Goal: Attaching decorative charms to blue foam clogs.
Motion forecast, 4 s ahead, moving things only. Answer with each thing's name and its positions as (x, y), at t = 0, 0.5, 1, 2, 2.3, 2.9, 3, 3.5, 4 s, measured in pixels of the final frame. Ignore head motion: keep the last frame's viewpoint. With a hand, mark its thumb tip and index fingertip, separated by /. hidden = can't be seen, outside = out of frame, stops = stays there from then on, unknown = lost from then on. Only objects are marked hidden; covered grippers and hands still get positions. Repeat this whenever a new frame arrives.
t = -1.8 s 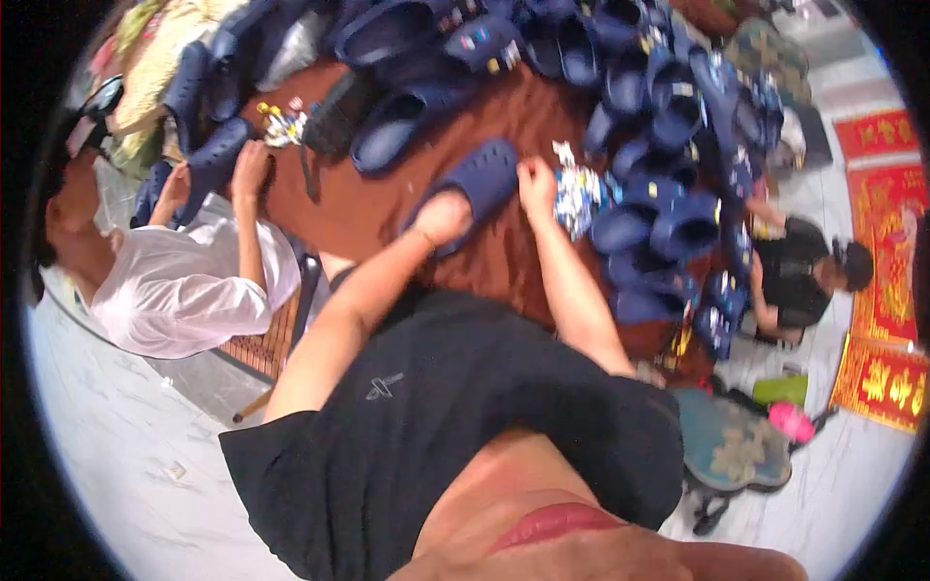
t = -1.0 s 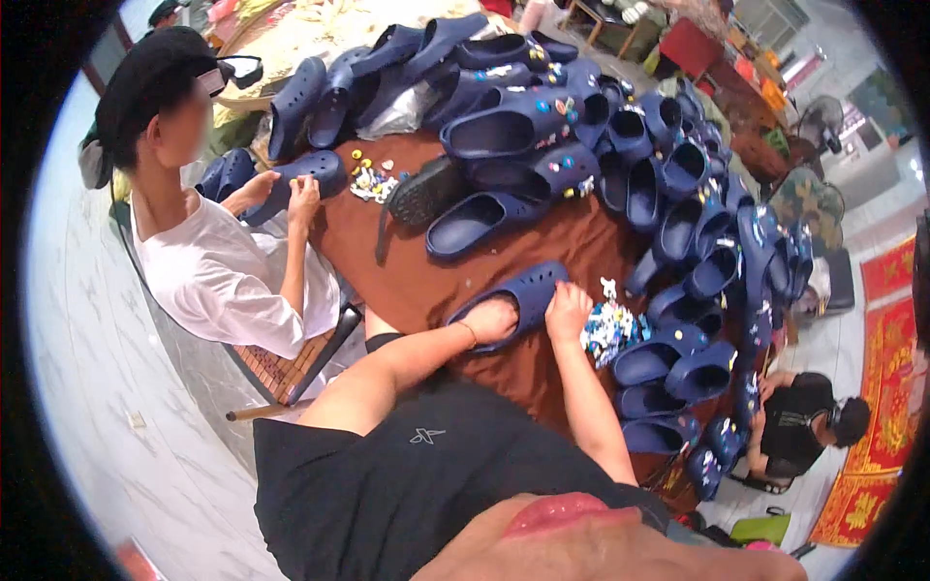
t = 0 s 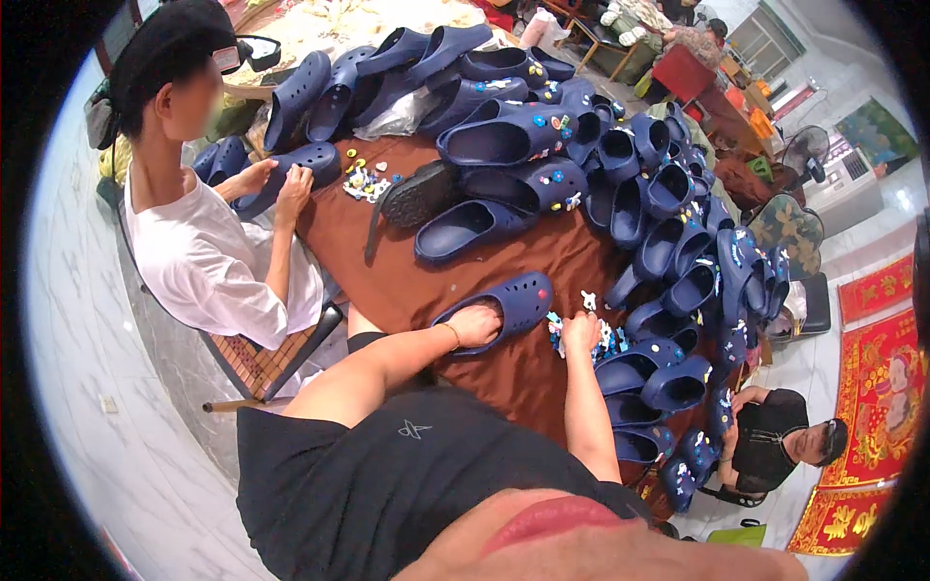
small blue charm: hidden hidden hidden hidden hidden hidden (582, 320) (551, 318) (518, 323)
right hand: (573, 319)/(580, 318) (566, 329)/(568, 328) (590, 317)/(590, 317) (533, 323)/(537, 319) (560, 315)/(565, 309) (577, 323)/(579, 323) (576, 326)/(580, 325) (545, 329)/(552, 327) (516, 340)/(520, 327)

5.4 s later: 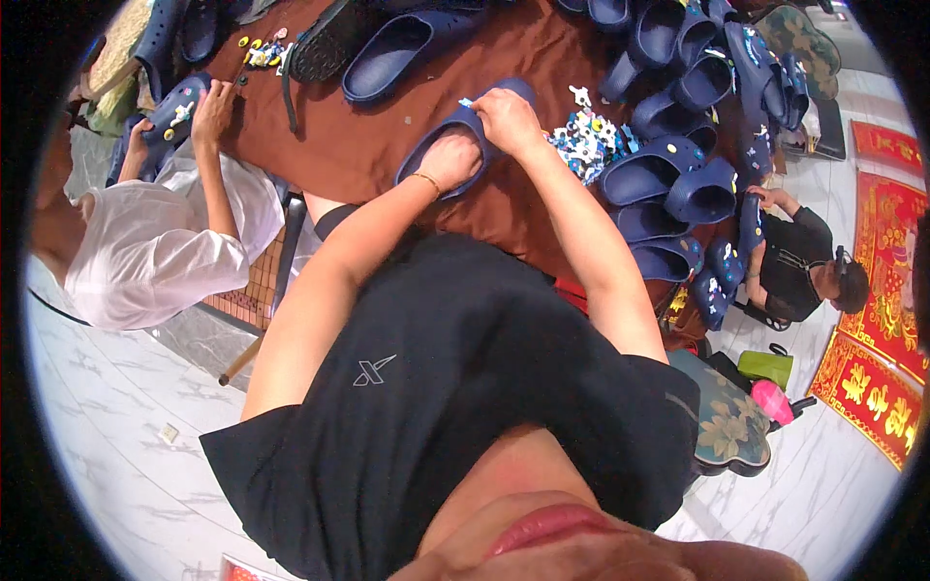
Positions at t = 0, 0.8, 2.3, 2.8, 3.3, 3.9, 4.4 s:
navy foam clog: (465, 138) (472, 135) (470, 135) (520, 98) (510, 86) hidden hidden
small red charm: hidden (523, 103) (491, 91) hidden hidden hidden hidden
white figure charm: hidden (521, 119) (517, 111) (556, 68) (569, 55) hidden hidden
small blue charm: hidden (504, 144) (504, 138) (547, 99) (557, 85) hidden hidden
blue and white lettering charm: (469, 103) (477, 104) (472, 104) (504, 68) (517, 41) hidden hidden
left hand: (478, 161)/(470, 160) (474, 161)/(466, 158) (480, 156)/(479, 144) (503, 145)/(508, 120) (455, 133)/(457, 117) outside (451, 118)/(448, 94)
right hand: (483, 112)/(479, 110) (542, 126)/(549, 123) (505, 177)/(507, 175) (492, 163)/(501, 144) (501, 150)/(492, 141) (495, 159)/(490, 156) (561, 145)/(555, 144)

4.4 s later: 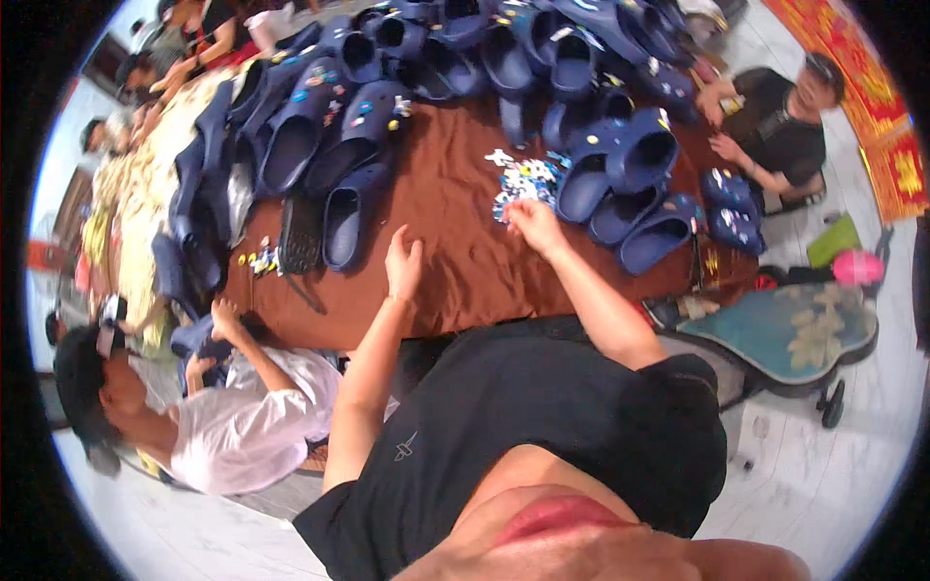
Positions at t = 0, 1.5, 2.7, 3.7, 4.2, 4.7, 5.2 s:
navy foam clog with green charm: hidden (482, 146) (440, 243) (434, 249) (443, 243) stops
round blue charm: hidden hidden (487, 188) (442, 204) (449, 200) (447, 205) (439, 203)
left hand: (417, 245)/(405, 228) (453, 246)/(426, 224) (445, 272)/(444, 268) (446, 269)/(445, 268) (447, 269)/(445, 268) (448, 276)/(445, 274) (447, 268)/(445, 265)
right hand: (509, 211)/(506, 213) (496, 217)/(493, 201) (487, 192)/(489, 184) (450, 202)/(446, 202) (447, 206)/(450, 194) (446, 211)/(446, 200) (448, 197)/(456, 188)

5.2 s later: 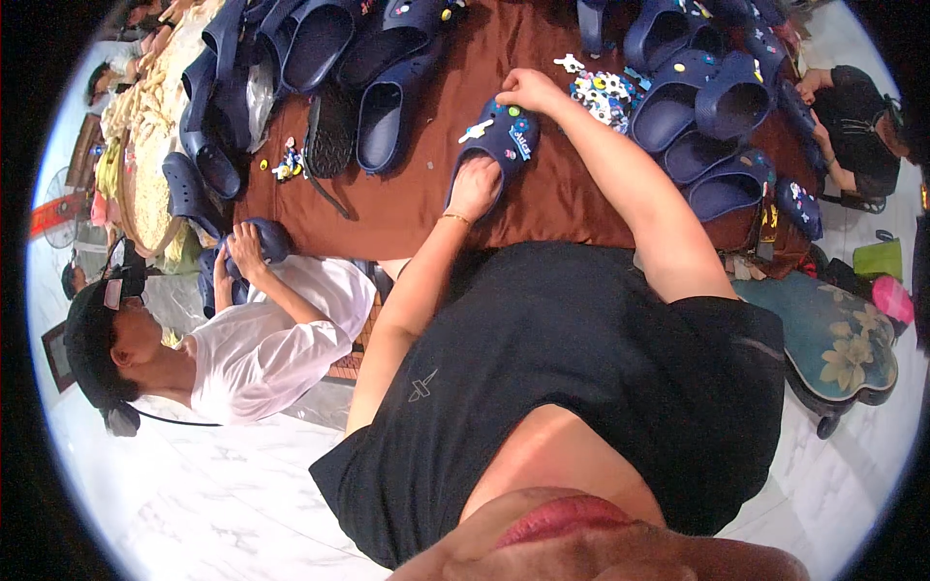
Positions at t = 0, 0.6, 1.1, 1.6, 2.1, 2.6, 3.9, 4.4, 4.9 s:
navy foam clog with green charm: (494, 151) (456, 123) (350, 135) (353, 160) (289, 74) outside outside stops
navy foam clog with yellow charm: (734, 96) (734, 96) (734, 96) (734, 96) (734, 96) (734, 96) (474, 128) (480, 124) (504, 134)
round blue charm: (494, 105) (491, 69) (327, 95) (328, 123) (265, 32) hidden hidden hidden hidden
left hand: (499, 177)/(497, 173) (473, 161)/(462, 130) (392, 148)/(368, 142) (382, 172)/(362, 170) (345, 97)/(324, 93) outside (478, 170)/(480, 149) (496, 158)/(492, 147) (505, 164)/(505, 153)
right hand: (506, 99)/(514, 90) (544, 158)/(544, 155) (544, 158)/(545, 154) (597, 130)/(596, 126) (717, 127)/(751, 122) (706, 134)/(722, 126) (589, 85)/(589, 58) (578, 90)/(577, 58) (573, 88)/(577, 69)

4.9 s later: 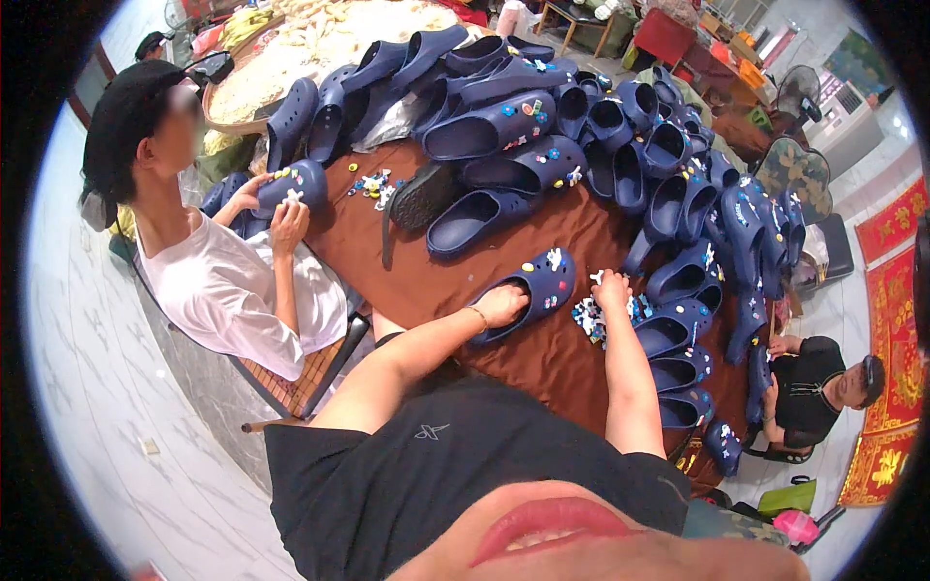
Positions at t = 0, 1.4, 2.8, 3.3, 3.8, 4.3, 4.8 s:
small white and blue charm: hidden hidden (578, 310) (565, 266) (538, 267) (534, 267) (537, 275)
left hand: (518, 314)/(523, 306) (520, 314)/(515, 312) (512, 316)/(512, 312) (515, 317)/(512, 314) (518, 318)/(515, 315) (516, 316)/(514, 312) (523, 329)/(517, 324)
right hand: (596, 289)/(607, 277) (555, 261)/(553, 243) (582, 313)/(583, 306) (567, 273)/(571, 268) (542, 278)/(537, 268) (588, 287)/(587, 281) (572, 324)/(584, 318)

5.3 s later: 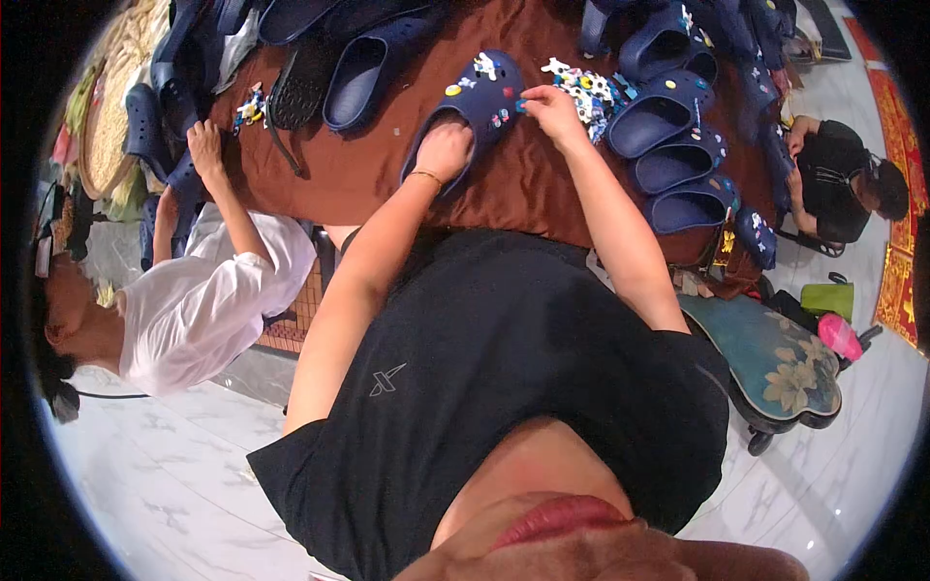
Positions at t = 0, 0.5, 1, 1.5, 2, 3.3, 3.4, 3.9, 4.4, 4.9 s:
navy foam clog with yellow charm: (468, 116) (466, 120) (467, 120) (468, 127) (468, 124) (434, 80) (413, 4) outside outside outside
round blue charm: (520, 105) (514, 99) (513, 73) (520, 75) (518, 78) (494, 39) outside hidden hidden hidden
left hand: (471, 144)/(465, 143) (470, 149)/(464, 147) (472, 150)/(465, 149) (485, 151)/(477, 149) (487, 151)/(478, 149) (448, 141)/(439, 123) (413, 70)/(401, 52) outside outside (391, 7)/outside
right hand: (526, 105)/(525, 98) (520, 99)/(517, 92) (511, 75)/(515, 69) (522, 77)/(527, 69) (513, 84)/(524, 68) (518, 123)/(519, 117) (515, 122)/(514, 116) (514, 123)/(512, 117) (516, 124)/(512, 118) (507, 122)/(502, 117)

